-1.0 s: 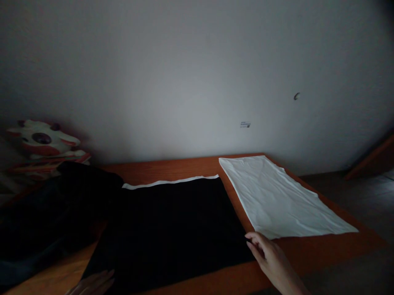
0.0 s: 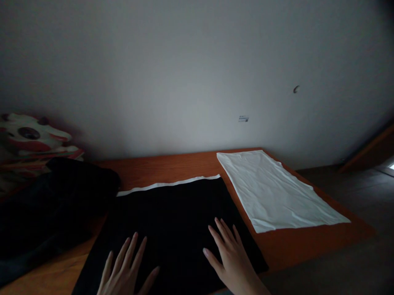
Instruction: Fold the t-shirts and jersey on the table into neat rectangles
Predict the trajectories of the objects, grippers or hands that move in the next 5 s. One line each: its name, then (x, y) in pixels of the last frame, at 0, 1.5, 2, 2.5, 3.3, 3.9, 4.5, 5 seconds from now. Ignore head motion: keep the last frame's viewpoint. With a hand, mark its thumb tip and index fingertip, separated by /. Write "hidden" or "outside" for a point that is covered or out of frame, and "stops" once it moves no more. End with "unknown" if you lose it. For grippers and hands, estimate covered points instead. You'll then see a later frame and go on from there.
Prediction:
black t-shirt with white hem: (172, 229) (173, 217) (183, 216) (223, 193) (278, 185) (263, 192) stops
black t-shirt with graphic print: (79, 187) (79, 187) (79, 187) (79, 187) (79, 187) (79, 187) (36, 201) (27, 185)
right hand: (206, 250)/(206, 227) (208, 193)/(214, 183) (210, 191)/(210, 186) (257, 192)/(257, 188) (244, 208)/(247, 198) (184, 207)/(188, 210) (189, 204)/(190, 207) (191, 202)/(191, 204)

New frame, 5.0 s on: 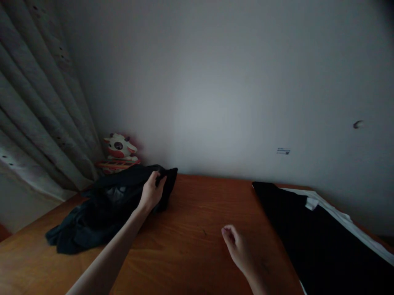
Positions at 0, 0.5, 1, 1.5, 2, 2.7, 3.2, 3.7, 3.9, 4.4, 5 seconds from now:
black t-shirt with graphic print: (148, 182) (185, 208) (199, 219) (198, 234) (196, 238) (197, 244) (198, 241) (201, 227) (200, 225) (199, 227) (195, 221)
left hand: (165, 179)/(164, 178) (180, 217)/(181, 206) (196, 234)/(199, 235) (193, 208)/(189, 221) (175, 207)/(179, 204) unknown
right hand: (223, 229)/(222, 232) (216, 239)/(218, 223) (243, 223)/(236, 231) (220, 238)/(215, 238) (233, 225)/(233, 218) (219, 210)/(219, 210) (214, 212)/(213, 211) (240, 210)/(243, 208) (238, 210)/(240, 212) (234, 212)/(238, 209) (260, 210)/(253, 210)

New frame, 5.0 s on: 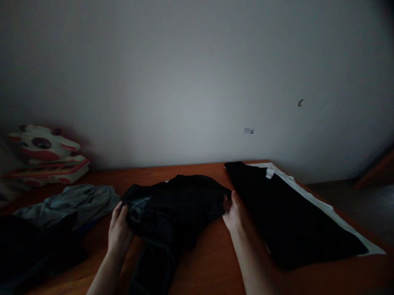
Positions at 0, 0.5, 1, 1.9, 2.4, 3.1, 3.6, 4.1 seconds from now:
left hand: (129, 205)/(129, 201) (162, 226)/(152, 204) (156, 220)/(158, 218) unknown
right hand: (232, 190)/(226, 191) (198, 217)/(203, 200) (215, 198)/(214, 198) (223, 200)/(218, 207) (219, 200)/(213, 207) (209, 206)/(210, 215) (218, 196)/(220, 191) (212, 198)/(212, 206)

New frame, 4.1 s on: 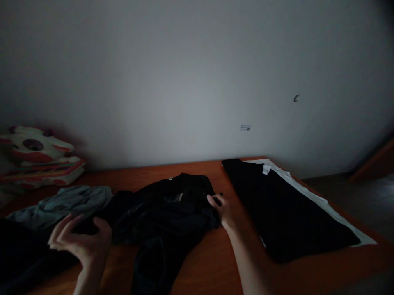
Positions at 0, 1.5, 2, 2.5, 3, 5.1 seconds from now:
black t-shirt with graphic print: (167, 218) (170, 223) (165, 221) (168, 219) (175, 233) (170, 211)
left hand: (109, 218)/(87, 212) (159, 224)/(158, 227) (141, 271)/(145, 257) (97, 260)/(101, 246) (145, 236)/(140, 222) (117, 220)/(126, 224)
right hand: (208, 196)/(208, 203) (201, 230)/(201, 216) (210, 238)/(210, 240) unknown

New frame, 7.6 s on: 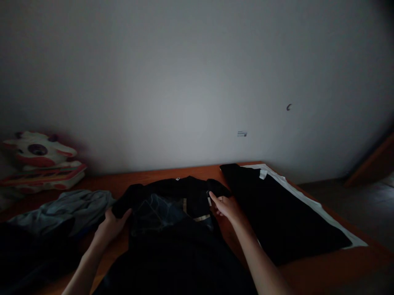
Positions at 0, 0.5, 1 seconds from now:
right hand: (210, 193)/(214, 206) (208, 180)/(211, 184) (230, 195)/(237, 190)

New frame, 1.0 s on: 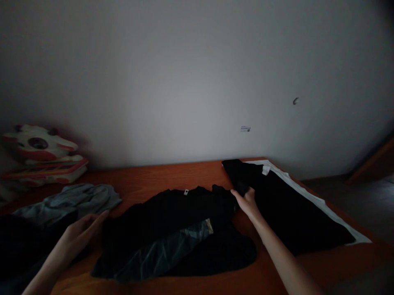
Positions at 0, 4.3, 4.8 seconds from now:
right hand: (232, 190)/(239, 186) (236, 244)/(244, 246) (261, 218)/(240, 211)

